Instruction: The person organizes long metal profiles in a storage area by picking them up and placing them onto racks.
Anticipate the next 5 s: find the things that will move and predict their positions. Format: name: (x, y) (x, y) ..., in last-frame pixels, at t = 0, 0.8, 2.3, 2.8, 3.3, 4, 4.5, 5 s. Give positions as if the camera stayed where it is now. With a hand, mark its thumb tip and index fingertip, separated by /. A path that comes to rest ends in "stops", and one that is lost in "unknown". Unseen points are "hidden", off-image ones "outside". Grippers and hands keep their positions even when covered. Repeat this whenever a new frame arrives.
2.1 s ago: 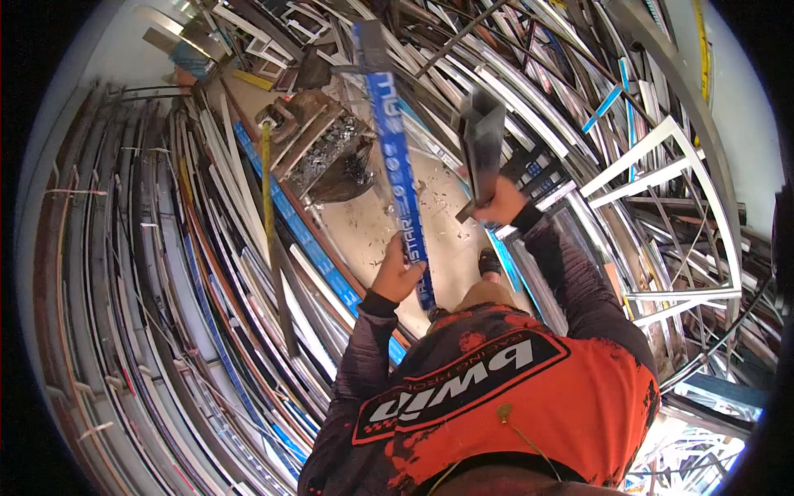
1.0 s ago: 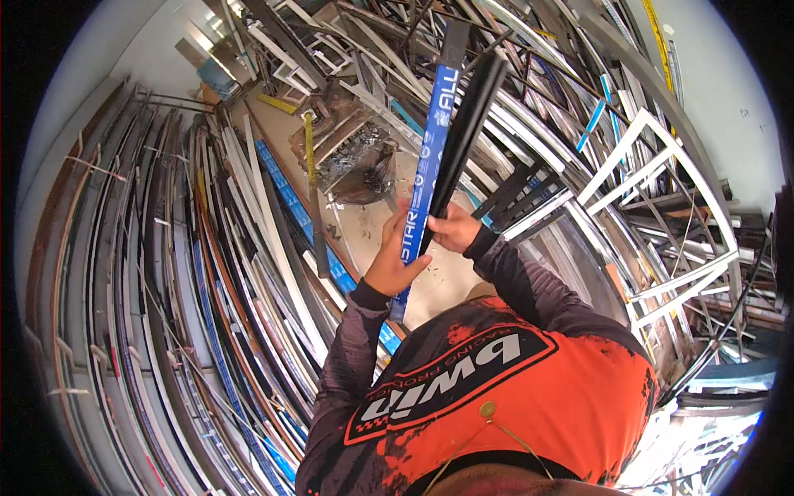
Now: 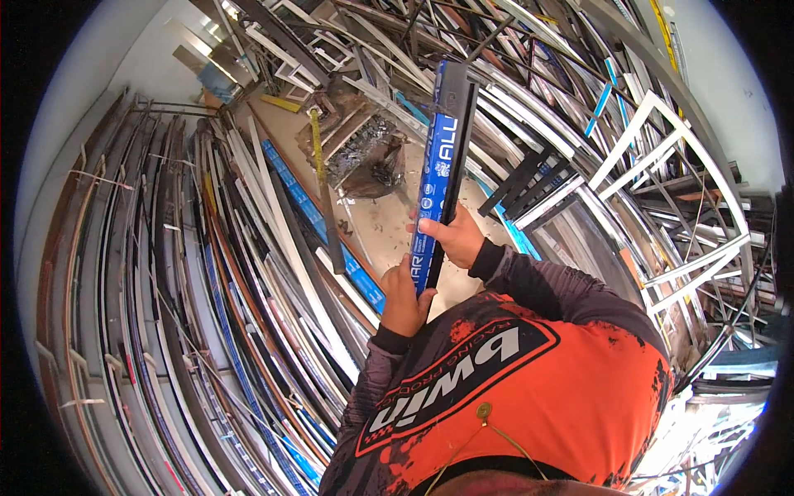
black aluminium profile with rounded edge: (437, 180) (455, 216) (432, 232) (431, 233) (444, 225) (501, 166) (528, 147) (545, 131)
black grooved aluminium profile: (453, 186) (470, 226) (455, 232) (455, 232) (466, 225) (520, 164) (547, 144) (554, 133)
blue printed protective film strip: (433, 192) (453, 216) hidden hidden hidden hidden hidden (547, 147)
left hand: (434, 288)/(405, 255) (442, 314)/(410, 278) (420, 244)/(416, 234) (415, 245)/(413, 235) (433, 234)/(431, 224) (479, 163)/(484, 164) (502, 137)/(509, 140) (540, 111)/(527, 118)
right hand: (421, 225)/(421, 205) (478, 155)/(467, 153) (424, 255)/(445, 220) (424, 257)/(444, 222) (435, 248)/(455, 216) (492, 190)/(501, 158) (522, 171)/(528, 137) (542, 115)/(545, 102)

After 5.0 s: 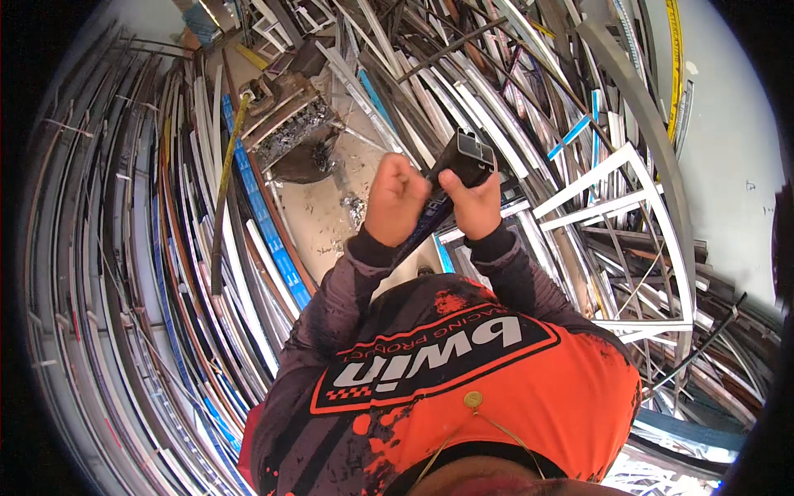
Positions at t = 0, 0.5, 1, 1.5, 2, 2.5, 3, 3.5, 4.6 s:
black aluminium profile with rounded edge: (440, 192) (453, 186) (453, 175) (446, 158) (430, 185) (429, 189) (432, 187) (438, 191) (454, 189)
black grooved aluminium profile: (453, 197) (464, 192) (462, 185) (454, 171) (443, 193) (445, 196) (448, 195) (452, 198) (468, 196)
blue printed protective film strip: (424, 223) (438, 220) (401, 228) (406, 201) (405, 213) (390, 268) (390, 266) (397, 268) (410, 260)
left hand: (428, 176)/(414, 178) (428, 215)/(428, 209) (346, 267)/(343, 263) (400, 249)/(368, 202) (397, 224)/(388, 202) (403, 213)/(404, 208) (404, 211)/(405, 208) (409, 213)/(411, 210) (423, 209)/(427, 208)
right hand: (440, 174)/(458, 153) (481, 120)/(490, 118) (524, 94)/(522, 95) (522, 106)/(502, 94) (431, 150)/(447, 139) (413, 171)/(441, 149) (417, 170)/(444, 149) (425, 170)/(444, 161) (441, 167)/(472, 153)

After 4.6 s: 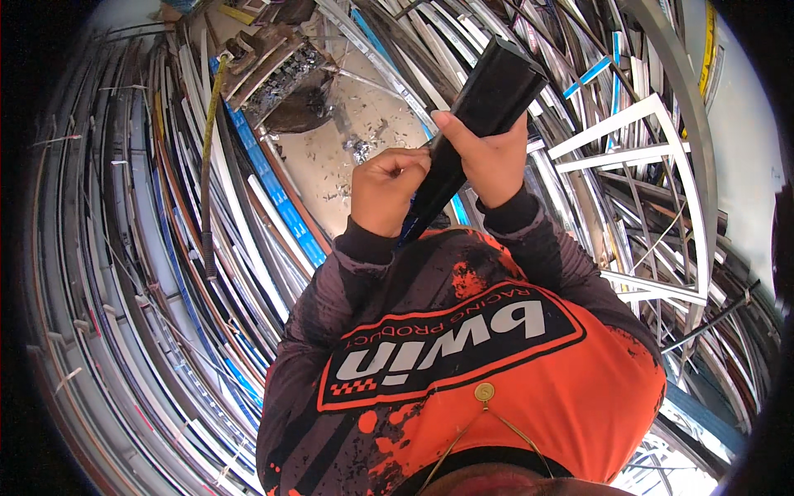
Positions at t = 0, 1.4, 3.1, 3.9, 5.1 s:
black aluminium profile with rounded edge: (457, 143) (455, 133) (409, 138) (362, 146) (321, 126)
black grooved aluminium profile: (474, 151) (472, 141) (420, 140) (373, 143) (330, 123)
blue printed protective film strip: (408, 223) hidden (402, 219) (399, 250) (377, 289)
left hand: (422, 163)/(426, 162) (430, 151)/(430, 143) (410, 172)/(388, 177) (363, 297)/(361, 300) (338, 332)/(336, 335)
right hand: (439, 117)/(478, 98) (447, 102)/(476, 92) (393, 66)/(418, 50) (322, 70)/(331, 64) (285, 61)/(300, 47)

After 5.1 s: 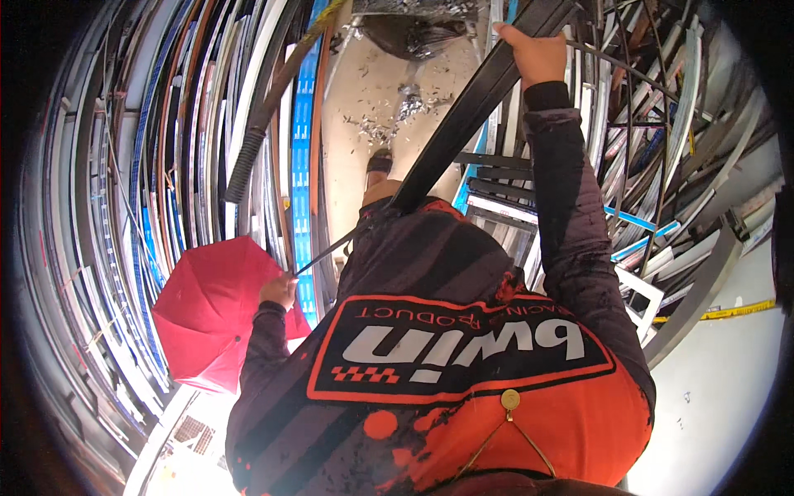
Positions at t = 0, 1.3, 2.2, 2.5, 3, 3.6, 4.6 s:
black aluminium profile with rounded edge: (465, 114) (597, 208) (397, 158) (299, 187) (307, 140) (406, 86) (443, 109)
black grooved aluminium profile: (476, 122) (593, 219) (400, 176) (306, 194) (314, 148) (414, 91) (453, 113)
blue printed protective film strip: (341, 242) (272, 201) (327, 139) stops
long yellow press lever: (283, 77) (283, 77) (283, 77) (283, 77) (486, 41) (534, 45) (551, 77)
left hand: (297, 278)/(290, 276) (222, 204)/(209, 213) (367, 242)/(356, 180) (295, 242)/(280, 205) (310, 169)/(294, 132) (418, 94)/(397, 71) (462, 118)/(439, 99)
right hand: (505, 28)/(524, 30) (670, 230)/(667, 224) (403, 137)/(422, 135) (288, 131)/(304, 117) (502, 163)/(505, 159) (587, 170)/(594, 160) (505, 175)/(534, 144)

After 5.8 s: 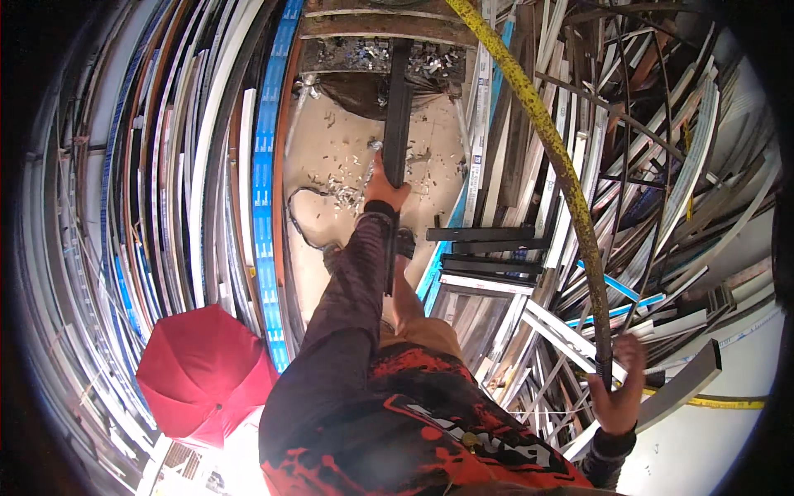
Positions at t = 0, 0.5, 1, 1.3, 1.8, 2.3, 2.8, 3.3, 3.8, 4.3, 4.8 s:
black aluminium profile with rounded edge: (390, 174) (395, 165) (391, 167) (406, 171) (413, 164) (399, 164) (383, 181) (384, 172) (381, 161) (381, 158) (386, 155)
black grooved aluminium profile: (398, 181) (402, 174) (400, 174) (415, 177) (422, 167) (409, 169) (393, 184) (393, 176) (389, 165) (390, 161) (394, 159)
long yellow press lever: (562, 161) (556, 145) (552, 136) (586, 132) (598, 123) (546, 177) (483, 147) (571, 160) (561, 164) (473, 131) (537, 138)
left hand: (407, 183)/(381, 147) (406, 185)/(378, 150) (407, 187)/(377, 153) (419, 191)/(388, 153) (425, 168)/(396, 132) (417, 166)/(386, 131) (401, 188)/(372, 152) (398, 179)/(369, 143) (397, 163)/(369, 128) stops
right hand: (595, 372)/(619, 354) (582, 364)/(590, 370) (579, 367)/(584, 376) (589, 369)/(592, 375) (579, 377)/(584, 385) (544, 379)/(555, 383) (501, 286)/(505, 288) (576, 374)/(585, 382) (559, 368)/(567, 380) (483, 255)/(488, 258) (557, 345)/(561, 349)

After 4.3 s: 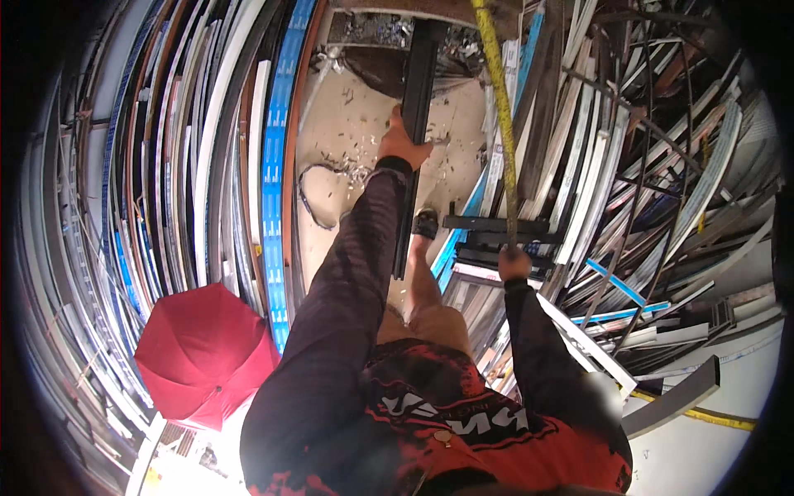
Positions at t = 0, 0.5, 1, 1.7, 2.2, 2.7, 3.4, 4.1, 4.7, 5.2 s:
black aluminium profile with rounded edge: (411, 139) (417, 136) (416, 165) (446, 175) (439, 166) (437, 151) (441, 150) (363, 185) (276, 220) (356, 200)
black grooved aluminium profile: (421, 143) (425, 140) (425, 170) (434, 177) (430, 170) (428, 155) (432, 154) (347, 182) (291, 243) (365, 210)
long yellow press lever: (504, 118) (577, 136) (610, 150) (613, 171) (621, 178) (627, 181) (629, 185) (596, 115) (607, 169) (607, 169)
left hand: (427, 143)/(398, 105) (431, 141)/(399, 103) (429, 184)/(399, 142) (439, 171)/(447, 157) (437, 159)/(447, 146) (434, 135)/(449, 128) (438, 134)/(455, 128) (350, 266)/(355, 194) (257, 175)/(270, 155) (372, 231)/(346, 175)
right hand: (504, 247)/(508, 250) (577, 349)/(580, 354) (602, 368)/(610, 375) (601, 371)/(610, 385) (602, 374)/(609, 389) (601, 377)/(606, 386) (592, 362)/(600, 360) (580, 378)/(625, 365) (261, 275)/(254, 255) (393, 231)/(394, 212)

